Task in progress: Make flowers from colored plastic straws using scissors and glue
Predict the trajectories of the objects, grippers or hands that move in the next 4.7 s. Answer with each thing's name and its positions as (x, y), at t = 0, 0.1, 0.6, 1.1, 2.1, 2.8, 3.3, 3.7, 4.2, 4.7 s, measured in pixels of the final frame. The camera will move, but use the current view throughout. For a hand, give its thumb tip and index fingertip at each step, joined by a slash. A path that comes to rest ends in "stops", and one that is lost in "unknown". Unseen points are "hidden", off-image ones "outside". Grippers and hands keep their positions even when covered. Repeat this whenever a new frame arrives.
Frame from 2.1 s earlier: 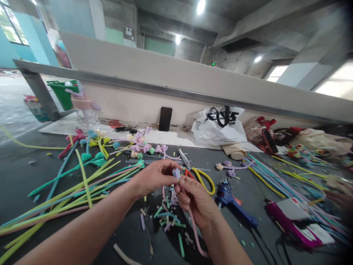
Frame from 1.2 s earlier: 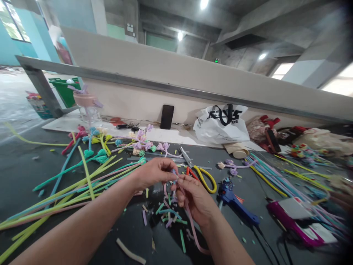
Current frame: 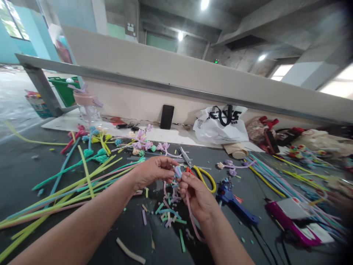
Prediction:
pink straw stem with lilac and blue flower head: (188, 202) (188, 202) (187, 202) (185, 202) (132, 250) (132, 229) (132, 221) (128, 224) (131, 220) (131, 221)
blue hot glue gun: (233, 199) (233, 199) (233, 199) (233, 199) (233, 199) (233, 199) (233, 199) (229, 193) (191, 213) (185, 213)
left hand: (176, 176)/(179, 167) (177, 177)/(179, 168) (178, 178)/(182, 170) (179, 177)/(187, 176) (156, 197)/(162, 211) (156, 193)/(157, 198) (152, 188)/(153, 194) (151, 188)/(152, 194) (151, 186)/(151, 194) (153, 186)/(151, 194)
right hand: (181, 175)/(183, 175) (181, 176)/(183, 175) (180, 177)/(181, 176) (182, 174)/(182, 171) (159, 197)/(157, 192) (167, 179)/(164, 173) (226, 188)/(225, 173) (237, 202)/(237, 188) (174, 217)/(175, 207) (169, 216)/(172, 213)

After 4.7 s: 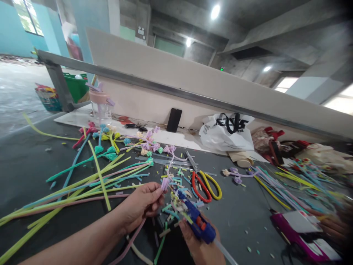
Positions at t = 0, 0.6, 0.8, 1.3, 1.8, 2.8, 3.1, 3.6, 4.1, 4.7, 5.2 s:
pink straw stem with lilac and blue flower head: (143, 222) (144, 221) (144, 222) (141, 222) (139, 223) (143, 218) (147, 215) (149, 214) (146, 217) (143, 217) (144, 220)
blue hot glue gun: (196, 218) (191, 220) (193, 218) (228, 208) (232, 203) (238, 207) stops
short blue straw piece: hidden hidden hidden hidden hidden hidden hidden hidden (188, 179) (179, 179) (177, 184)
right hand: (180, 219)/(181, 217) (176, 222)/(178, 222) (178, 220)/(178, 219) (214, 211)/(217, 207) (233, 210)/(235, 203) (193, 197)/(185, 194) (181, 186)/(180, 186) (179, 184)/(178, 185) (191, 179)/(187, 177) (184, 181)/(179, 180) (181, 183)/(180, 183)

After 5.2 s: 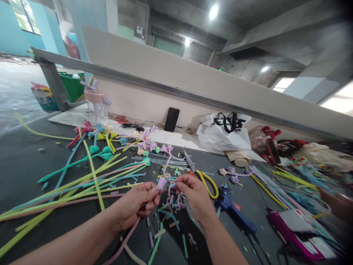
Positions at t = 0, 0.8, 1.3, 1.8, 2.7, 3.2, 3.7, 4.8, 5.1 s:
pink straw stem with lilac and blue flower head: (138, 220) (137, 226) (136, 228) (137, 226) (136, 223) stops
short blue straw piece: (173, 184) (168, 193) (167, 195) (168, 195) hidden hidden hidden hidden hidden
left hand: (160, 188)/(159, 195) (164, 194)/(159, 203) (164, 195)/(159, 204) (164, 194)/(158, 204) (158, 189)/(157, 197) stops
right hand: (177, 182)/(176, 182) (171, 188)/(170, 191) (169, 190)/(171, 194) (175, 188)/(170, 184) (195, 174)/(192, 171) (201, 198)/(198, 203) (194, 193)/(188, 187) (197, 197)/(189, 190) (186, 208)/(181, 208)

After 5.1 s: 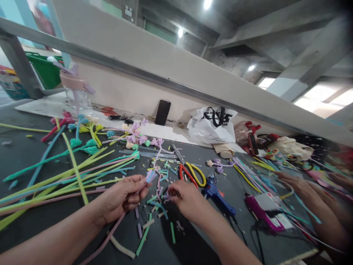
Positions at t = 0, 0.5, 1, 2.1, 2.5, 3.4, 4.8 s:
left hand: (147, 181)/(146, 188) (147, 181)/(146, 187) (147, 180)/(147, 187) (146, 181)/(147, 187) (146, 181)/(147, 188) (150, 183)/(147, 190) (154, 191)/(149, 201)
right hand: (175, 197)/(170, 198) (170, 189)/(162, 187) (166, 183)/(159, 183) (183, 185)/(174, 184) (160, 198)/(154, 201) (163, 188)/(162, 189) (163, 191)/(163, 195)

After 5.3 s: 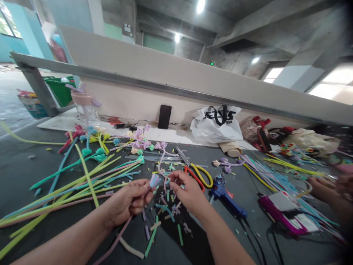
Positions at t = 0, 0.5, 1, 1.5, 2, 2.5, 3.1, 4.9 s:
pink straw stem with lilac and blue flower head: (130, 219) (132, 216) (131, 215) (132, 216) (130, 217) (130, 216) (133, 221) (157, 195)
left hand: (152, 186)/(152, 192) (151, 186)/(150, 192) (149, 182)/(150, 189) (150, 183)/(150, 189) (149, 183)/(150, 189) (149, 183)/(151, 188) (159, 191)/(157, 200) (157, 203)/(156, 203)
right hand: (173, 185)/(168, 178) (174, 181)/(173, 186) (183, 171)/(179, 172) (190, 186)/(185, 186) (181, 196)/(179, 196) (174, 185)/(169, 187) (163, 195)/(159, 182) (162, 195)/(161, 190)

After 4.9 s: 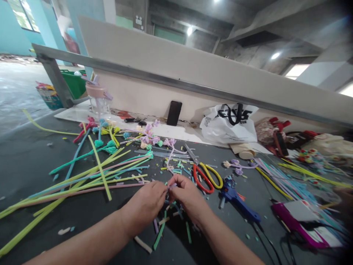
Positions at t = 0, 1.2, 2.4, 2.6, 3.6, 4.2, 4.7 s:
pink straw stem with lilac and blue flower head: (167, 191) (143, 217) (144, 222) (143, 222) (150, 221) (144, 218) (140, 213)
left hand: (166, 199)/(166, 199) (172, 189)/(164, 195) (171, 188)/(164, 201) (173, 190)/(166, 202) (174, 196)/(170, 207) (165, 187)/(166, 198) (158, 179)/(158, 185)
right hand: (171, 191)/(170, 187) (167, 189)/(170, 183) (170, 191)/(170, 185) (171, 192)/(172, 191) (179, 190)/(175, 179) (188, 171)/(189, 159) (207, 171)/(205, 169)

